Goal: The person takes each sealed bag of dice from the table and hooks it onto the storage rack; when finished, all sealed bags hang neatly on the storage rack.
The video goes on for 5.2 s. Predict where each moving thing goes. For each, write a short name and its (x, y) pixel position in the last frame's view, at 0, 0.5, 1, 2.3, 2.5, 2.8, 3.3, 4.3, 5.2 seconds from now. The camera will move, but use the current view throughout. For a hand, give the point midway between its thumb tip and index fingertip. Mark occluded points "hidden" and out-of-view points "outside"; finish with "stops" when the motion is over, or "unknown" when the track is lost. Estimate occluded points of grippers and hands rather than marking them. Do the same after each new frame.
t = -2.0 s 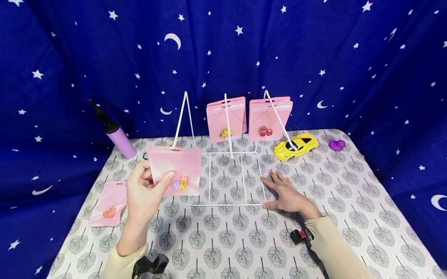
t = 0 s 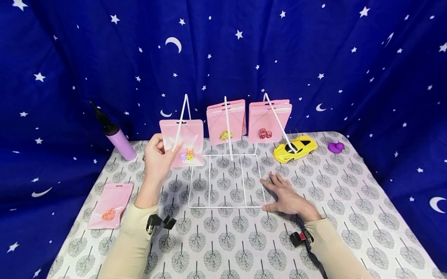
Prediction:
pink bag with multicolored dice: (182, 143) (185, 134) (186, 127) (187, 122) stops
left hand: (184, 141) (187, 132) (189, 127) (192, 125) (192, 130) (191, 137) (187, 153) (153, 178) (127, 193)

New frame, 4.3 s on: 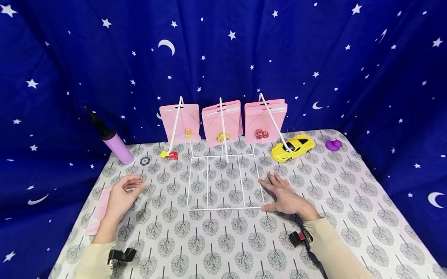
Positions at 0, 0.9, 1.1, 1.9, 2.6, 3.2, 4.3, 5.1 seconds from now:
pink bag with orange dice: (102, 209) (102, 209) (102, 209) (110, 210) (112, 211) (113, 211) (115, 211) (126, 203)
left hand: (150, 181) (124, 197) (119, 200) (109, 201) (108, 205) (109, 208) (112, 207) (123, 200)

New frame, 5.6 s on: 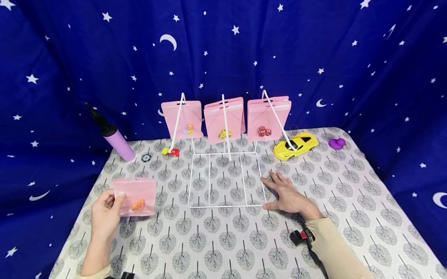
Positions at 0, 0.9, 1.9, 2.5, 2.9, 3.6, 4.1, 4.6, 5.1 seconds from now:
pink bag with orange dice: (134, 197) (142, 185) (166, 174) (169, 171) (173, 169) (178, 155) (178, 146) (180, 137) (180, 133)
left hand: (132, 193) (140, 180) (161, 168) (165, 166) (168, 166) (174, 151) (174, 143) (176, 134) (177, 129)

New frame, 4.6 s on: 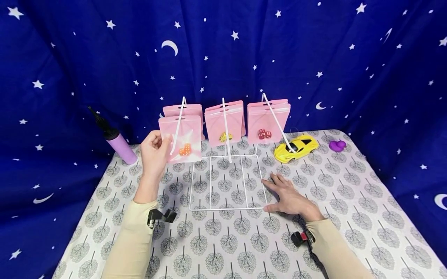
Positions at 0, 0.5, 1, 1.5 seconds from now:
pink bag with orange dice: (181, 139) (181, 135) (182, 131) (182, 130)

